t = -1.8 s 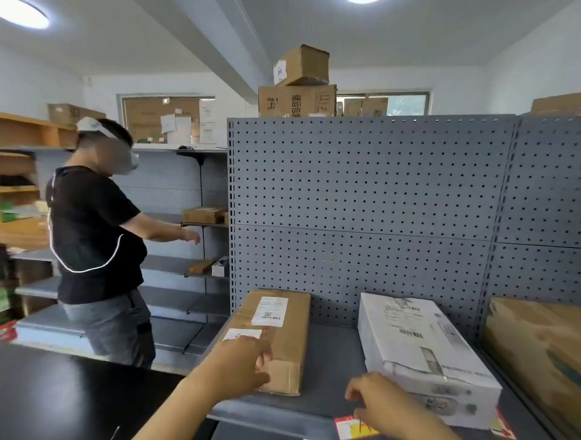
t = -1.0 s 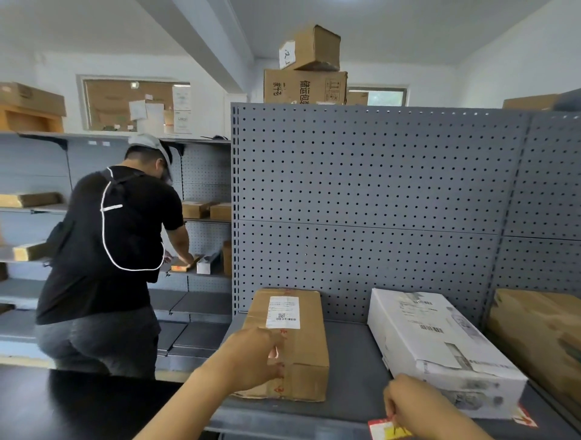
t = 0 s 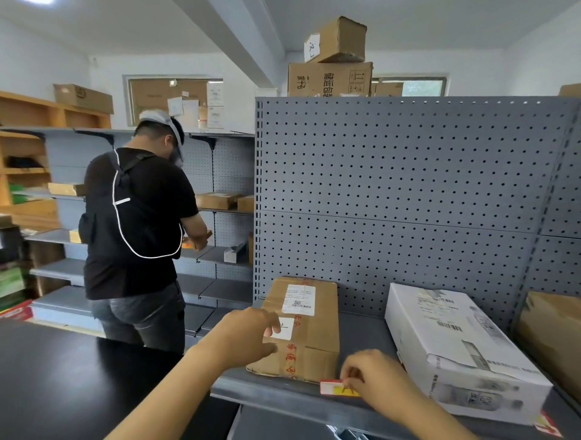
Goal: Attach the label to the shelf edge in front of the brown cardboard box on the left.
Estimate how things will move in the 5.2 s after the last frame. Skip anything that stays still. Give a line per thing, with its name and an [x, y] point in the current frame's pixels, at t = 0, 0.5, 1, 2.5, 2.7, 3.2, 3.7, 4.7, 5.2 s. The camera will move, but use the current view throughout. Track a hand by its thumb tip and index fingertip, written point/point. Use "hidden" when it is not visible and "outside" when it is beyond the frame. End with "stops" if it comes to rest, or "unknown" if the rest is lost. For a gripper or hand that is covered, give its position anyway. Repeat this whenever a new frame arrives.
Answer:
red and yellow label marked A: [340, 388] [294, 383] [294, 384] [299, 385] stops
left hand: [280, 343]/[283, 327] [261, 340]/[265, 324] [259, 340]/[265, 327] [251, 393]/[267, 378] [253, 394]/[265, 379] [251, 435]/[259, 405] outside/[256, 424] outside/[262, 419] outside/[263, 424]
right hand: [344, 381]/[343, 382] [310, 368]/[304, 379] [311, 371]/[299, 376] [308, 372]/[302, 380] [312, 373]/[307, 382] [311, 374]/[307, 382] [308, 373]/[303, 380] stops

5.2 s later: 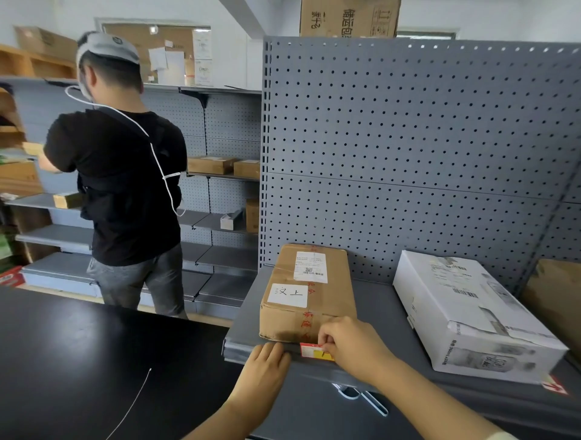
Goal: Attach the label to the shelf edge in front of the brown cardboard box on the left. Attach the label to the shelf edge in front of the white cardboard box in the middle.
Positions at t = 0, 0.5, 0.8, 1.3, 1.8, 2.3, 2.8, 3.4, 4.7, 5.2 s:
red and yellow label marked A: [318, 352] [305, 362] [300, 361] [301, 370] [304, 368] [298, 362] [317, 351] [305, 354] stops
red and yellow label marked B: [554, 385] [554, 385] [554, 385] [554, 385] [554, 385] [554, 385] [554, 385] [554, 385] [568, 378] [558, 378]
left hand: [261, 411]/[279, 387] [268, 364]/[286, 355] [267, 362]/[278, 359] [269, 359]/[280, 357] [269, 358]/[284, 352] [269, 360]/[288, 344] [289, 373]/[306, 358] [404, 432]/[421, 411] [491, 407]/[484, 379] [479, 411]/[472, 382]
right hand: [325, 341]/[321, 346] [313, 349]/[307, 355] [312, 346]/[304, 353] [318, 355]/[309, 360] [311, 351]/[300, 352] [304, 349]/[288, 342] [335, 346]/[322, 344] [483, 382]/[471, 375] [567, 379]/[576, 385] [541, 375]/[553, 379]

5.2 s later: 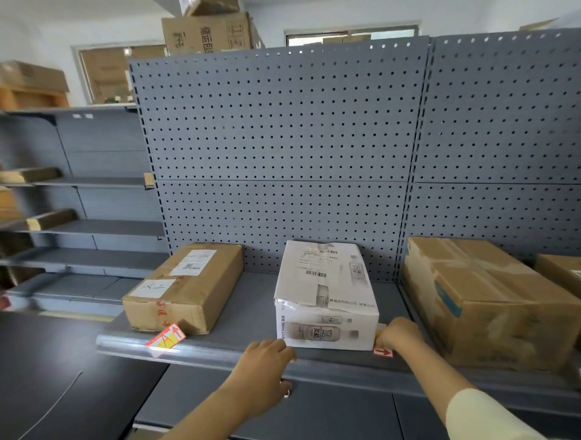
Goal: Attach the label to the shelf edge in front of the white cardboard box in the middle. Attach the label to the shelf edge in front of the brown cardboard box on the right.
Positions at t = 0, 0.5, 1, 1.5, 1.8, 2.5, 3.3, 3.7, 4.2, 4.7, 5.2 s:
red and yellow label marked B: [382, 343] [384, 347] [394, 336] [396, 358] [373, 364] [326, 367] stops
left hand: [289, 375]/[296, 351] [293, 372]/[302, 354] [287, 376]/[302, 360] [291, 393]/[303, 371] [287, 428]/[301, 391] [295, 375]/[302, 368] [300, 357]/[313, 354] [391, 366]/[394, 362] [479, 395]/[474, 376] [504, 396]/[500, 378] [506, 398]/[496, 371]
right hand: [378, 342]/[386, 344] [378, 343]/[379, 339] [418, 346]/[415, 343] [418, 360]/[410, 361] [391, 357]/[384, 362] [336, 353]/[327, 352] [379, 352]/[371, 349] [468, 389]/[460, 381] outside outside outside

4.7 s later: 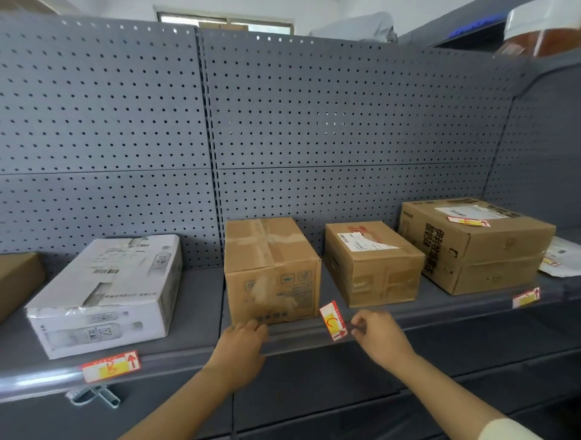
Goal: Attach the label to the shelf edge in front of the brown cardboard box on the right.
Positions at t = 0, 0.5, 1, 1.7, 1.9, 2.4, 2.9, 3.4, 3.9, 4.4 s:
red and yellow label marked C: [333, 320] [333, 322] [300, 329] [281, 330] [283, 334] [290, 331] [276, 342] [284, 340] [287, 340] hidden
left hand: [264, 347]/[266, 333] [265, 349]/[263, 328] [247, 357]/[249, 337] [246, 360]/[248, 338] [252, 358]/[257, 335] [256, 355]/[264, 336] [251, 355]/[264, 339] [250, 353]/[264, 333] [248, 342]/[258, 333] [306, 324]/[310, 316]
right hand: [354, 329]/[351, 321] [336, 315]/[333, 309] [303, 315]/[296, 319] [281, 316]/[275, 318] [289, 322]/[277, 322] [293, 316]/[284, 317] [280, 330]/[271, 331] [292, 325]/[282, 322] [302, 323]/[294, 318] [361, 314]/[352, 307]

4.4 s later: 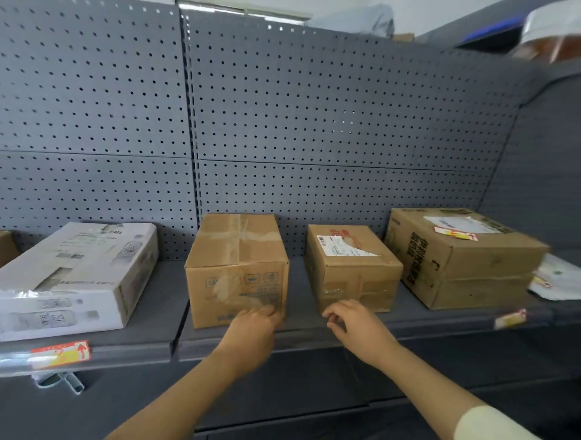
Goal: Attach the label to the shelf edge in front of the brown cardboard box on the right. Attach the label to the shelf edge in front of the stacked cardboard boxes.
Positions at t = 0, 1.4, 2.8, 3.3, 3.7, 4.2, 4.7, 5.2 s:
red and yellow label marked D: [510, 318] [530, 319] [550, 316] [553, 317] [554, 311] [454, 320] [388, 320] [384, 321]
left hand: [269, 326]/[276, 318] [389, 344]/[388, 329] [474, 331]/[472, 319] [467, 334]/[462, 321] [444, 347]/[438, 333] [380, 349]/[372, 333] [339, 337]/[340, 322] [342, 333]/[342, 328]
right hand: [329, 321]/[321, 313] [520, 319]/[505, 307] [527, 309]/[520, 305] [530, 307]/[527, 311] [518, 299]/[520, 302] [434, 310]/[428, 307] [388, 312]/[380, 311] [387, 311]/[379, 310]

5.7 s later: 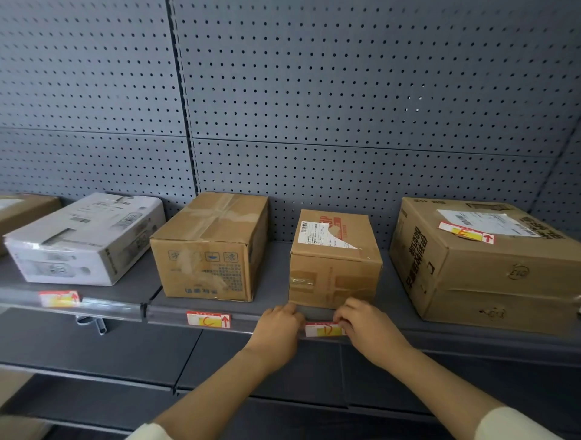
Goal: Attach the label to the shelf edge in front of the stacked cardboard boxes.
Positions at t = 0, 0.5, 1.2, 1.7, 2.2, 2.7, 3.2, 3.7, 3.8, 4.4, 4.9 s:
red and yellow label marked D: [325, 329] [328, 326] [339, 327] stops
red and yellow label marked E: [466, 233] [466, 233] [466, 233] [456, 231] [463, 232] [539, 275] [526, 336] [524, 346] [524, 349] [520, 341] [520, 340]
left hand: [294, 326]/[303, 318] [292, 322]/[300, 316] [332, 318]/[338, 313] [364, 320]/[366, 316] [432, 238]/[434, 227] [486, 260]/[486, 241] [486, 329]/[479, 313] [484, 355]/[479, 339] [485, 357]/[480, 339] [465, 340]/[466, 329] [454, 344]/[458, 330]
right hand: [340, 316]/[333, 317] [344, 314]/[336, 312] [417, 296]/[408, 290] [466, 232]/[480, 222] [464, 236]/[466, 233] [538, 269]/[546, 269] [534, 329]/[534, 330] [530, 339]/[532, 341] [531, 341]/[532, 344] [532, 335]/[531, 336] [530, 334]/[530, 336]

